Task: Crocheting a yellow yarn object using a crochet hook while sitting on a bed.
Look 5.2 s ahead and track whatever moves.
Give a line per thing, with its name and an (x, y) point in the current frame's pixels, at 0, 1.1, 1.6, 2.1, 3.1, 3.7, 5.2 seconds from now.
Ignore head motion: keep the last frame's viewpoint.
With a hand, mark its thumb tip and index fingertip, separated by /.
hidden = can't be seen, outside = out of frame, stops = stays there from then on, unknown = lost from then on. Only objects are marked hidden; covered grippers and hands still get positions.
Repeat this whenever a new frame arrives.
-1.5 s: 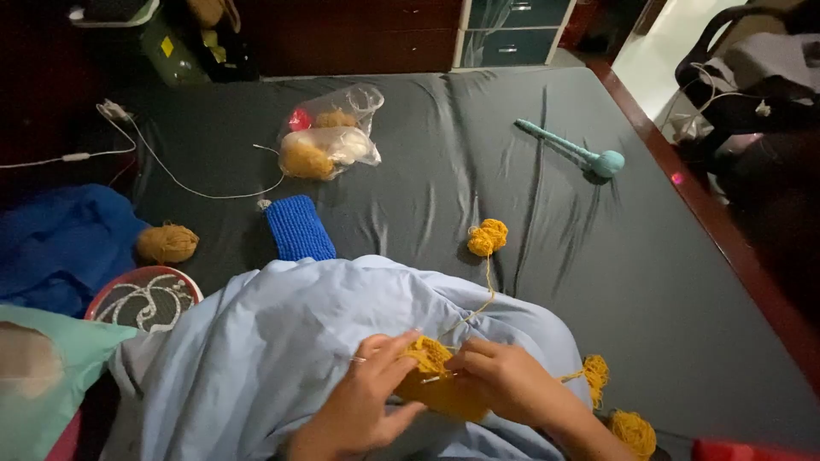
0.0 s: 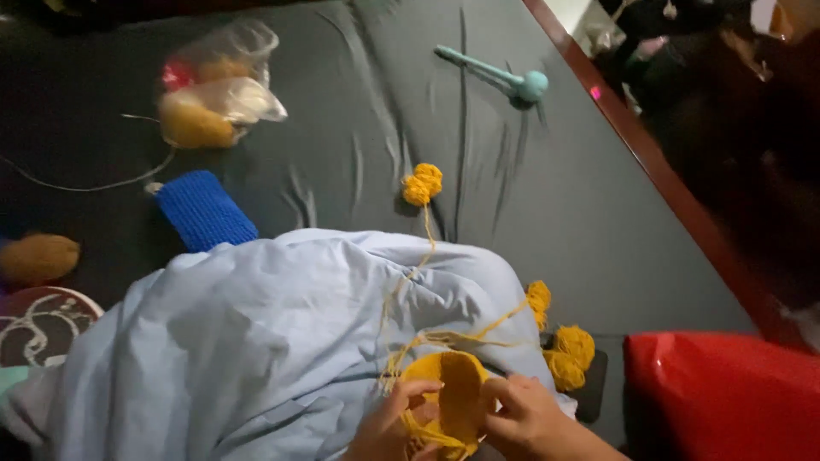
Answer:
yellow crocheted pouch: (443, 402) (641, 328) (545, 322) (378, 301) (396, 364) (409, 381) (410, 394)
metal crochet hook: hidden (672, 392) (504, 336) (393, 299) (407, 352) (399, 343) (434, 350)
small yellow yarn bundle: (422, 183) hidden hidden (402, 218) (393, 218) stops
right hand: (474, 411)/(474, 415) (670, 364)/(687, 363) (572, 336)/(592, 345) (392, 304)/(407, 291) (408, 363)/(408, 351) (414, 347)/(411, 342) (445, 354)/(441, 351)

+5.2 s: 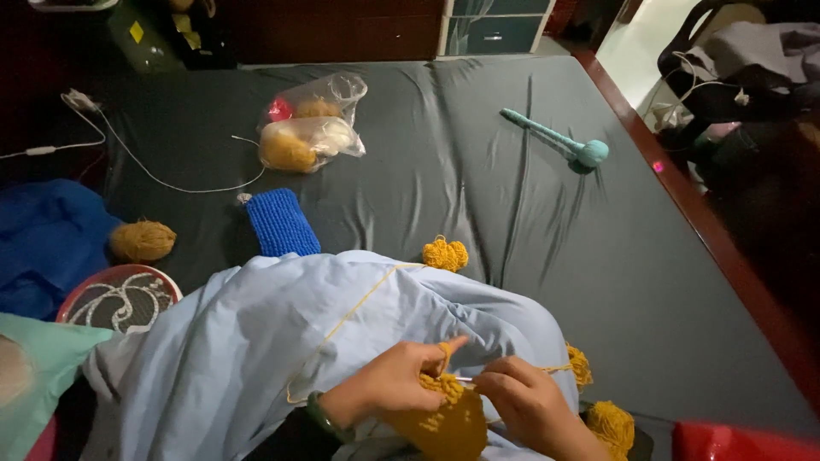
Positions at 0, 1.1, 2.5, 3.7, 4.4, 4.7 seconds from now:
yellow crocheted pouch: (442, 417) (446, 423) (433, 349) (455, 369) (437, 342) (449, 371)
metal crochet hook: (469, 380) (458, 388) hidden hidden (456, 366) (462, 353)
left hand: (436, 397)/(421, 376) (440, 404)/(450, 395) (446, 381)/(449, 342) (459, 388)/(451, 347) (441, 385)/(448, 355) (405, 383)/(417, 375)
right hand: (480, 387)/(476, 382) (478, 393)/(455, 378) (463, 380)/(459, 381) (471, 384)/(462, 376) (470, 378)/(449, 355) (475, 373)/(459, 350)

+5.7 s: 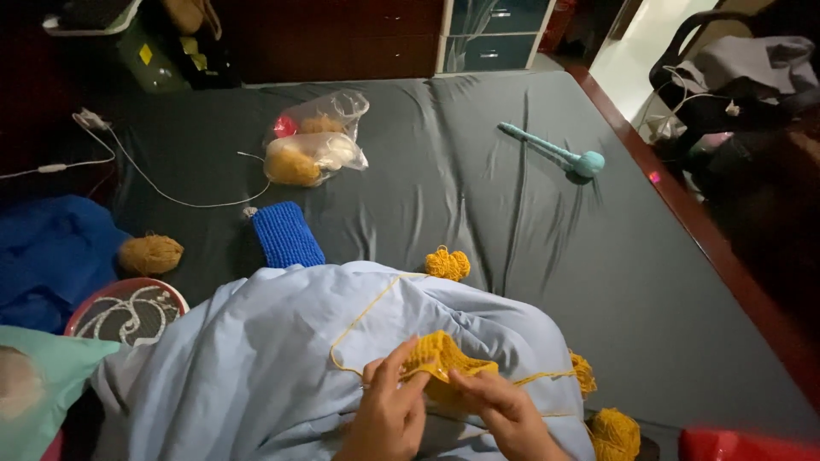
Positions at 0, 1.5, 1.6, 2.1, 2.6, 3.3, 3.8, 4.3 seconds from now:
yellow crocheted pouch: (448, 369) (437, 435) (435, 435) (434, 438) (452, 429) (443, 383) (433, 341) (440, 399)
metal crochet hook: (443, 371) (471, 397) (470, 398) (480, 400) (455, 397) (456, 388) (451, 381) (447, 375)
left hand: (421, 395)/(427, 384) (446, 421)/(427, 396) (444, 422)/(427, 397) (435, 430)/(434, 415) (451, 421)/(473, 402) (432, 395)/(448, 387) (451, 384)/(456, 344) (430, 388)/(442, 375)
right hand: (469, 395)/(450, 372) (481, 400)/(478, 392) (482, 400)/(478, 392) (500, 400)/(488, 400) (477, 400)/(457, 389) (498, 396)/(462, 387) (476, 382)/(468, 386) (484, 393)/(454, 375)

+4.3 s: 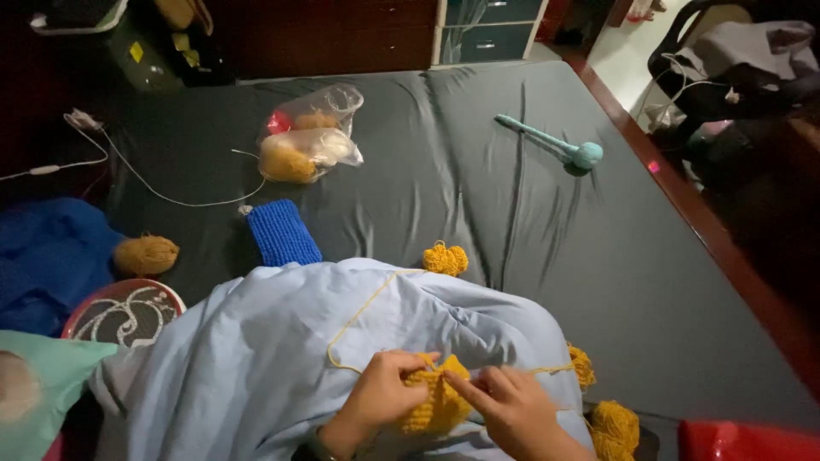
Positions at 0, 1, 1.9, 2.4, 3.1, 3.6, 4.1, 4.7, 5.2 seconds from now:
yellow crocheted pouch: (436, 397) (458, 364) (420, 437) (443, 432) (427, 365) (437, 382) (438, 381) (441, 393) (425, 432)
metal crochet hook: (442, 373) (451, 363) (468, 402) (446, 404) (449, 380) (450, 367) (457, 392) (450, 377) (462, 397)
left hand: (425, 386)/(438, 372) (448, 395)/(442, 346) (417, 428)/(416, 418) (435, 427)/(463, 417) (432, 396)/(449, 364) (445, 380)/(441, 343) (432, 399)/(443, 388) (444, 402)/(449, 374) (428, 434)/(413, 406)
right hand: (480, 390)/(450, 372) (467, 391)/(459, 377) (483, 405)/(478, 401) (472, 408)/(448, 398) (488, 398)/(455, 381) (462, 378)/(463, 376) (475, 400)/(457, 380) (468, 393)/(463, 383) (480, 399)/(471, 391)

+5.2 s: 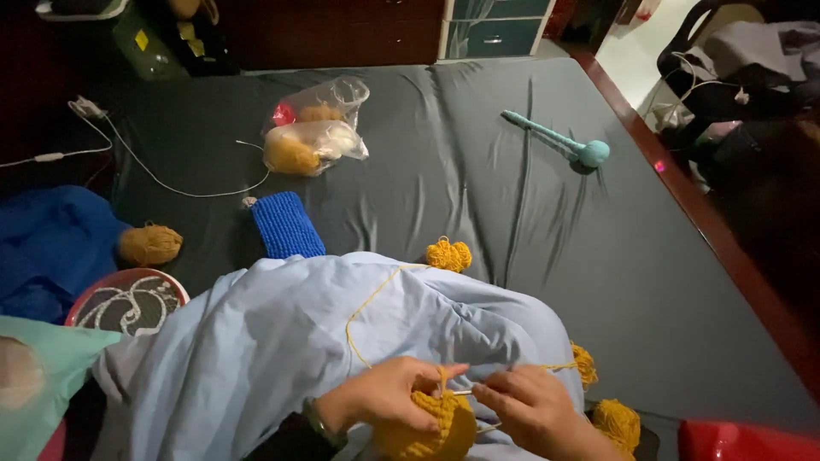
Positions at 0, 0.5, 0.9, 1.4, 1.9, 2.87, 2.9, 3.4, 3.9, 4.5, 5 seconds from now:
yellow crocheted pouch: (429, 426) (435, 428) (445, 420) (425, 395) (412, 344) (447, 379) (446, 381) (430, 381) (417, 424) (419, 430) (415, 434)
metal crochet hook: (466, 392) (486, 406) (455, 400) (449, 401) (448, 396) (444, 385) (444, 384) (450, 379) (459, 398) (464, 405) (473, 416)
left hand: (432, 428)/(417, 400) (438, 432)/(449, 425) (447, 429)/(458, 415) (425, 403)/(442, 395) (443, 389)/(460, 351) (433, 397)/(451, 384) (435, 398)/(446, 390) (445, 398)/(442, 338) (416, 425)/(410, 406) (421, 429)/(412, 402) (418, 438)/(430, 431)
right hand: (484, 395)/(476, 386) (501, 403)/(498, 404) (484, 406)/(457, 390) (480, 400)/(458, 395) (481, 403)/(455, 381) (473, 396)/(450, 377) (473, 396)/(450, 378) (462, 393)/(459, 386) (478, 404)/(472, 393) (473, 412)/(474, 404) (491, 413)/(486, 413)

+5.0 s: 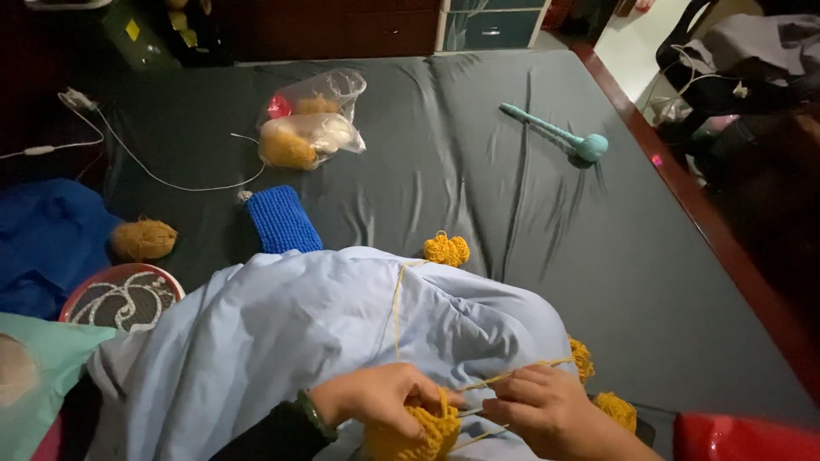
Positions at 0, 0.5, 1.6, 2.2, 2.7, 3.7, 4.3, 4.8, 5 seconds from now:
yellow crocheted pouch: (415, 429) (432, 419) (415, 334) (430, 380) (445, 377) (430, 416) (451, 422) (438, 373) (431, 381)
metal crochet hook: (473, 411) (468, 391) hidden (467, 373) (460, 375) (469, 388) (481, 394) (466, 377) (455, 383)
left hand: (418, 433)/(430, 426) (440, 418)/(437, 412) (447, 380)/(465, 347) (428, 378)/(436, 368) (446, 393)/(459, 372) (424, 417)/(416, 396) (441, 422)/(435, 407) (444, 398)/(464, 370) (438, 397)/(455, 378)
right hand: (492, 408)/(486, 407) (478, 389)/(457, 381) (484, 392)/(457, 372) (486, 380)/(479, 382) (481, 391)/(462, 369) (484, 396)/(480, 387) (494, 398)/(470, 384) (485, 386)/(462, 369) (483, 391)/(458, 376)

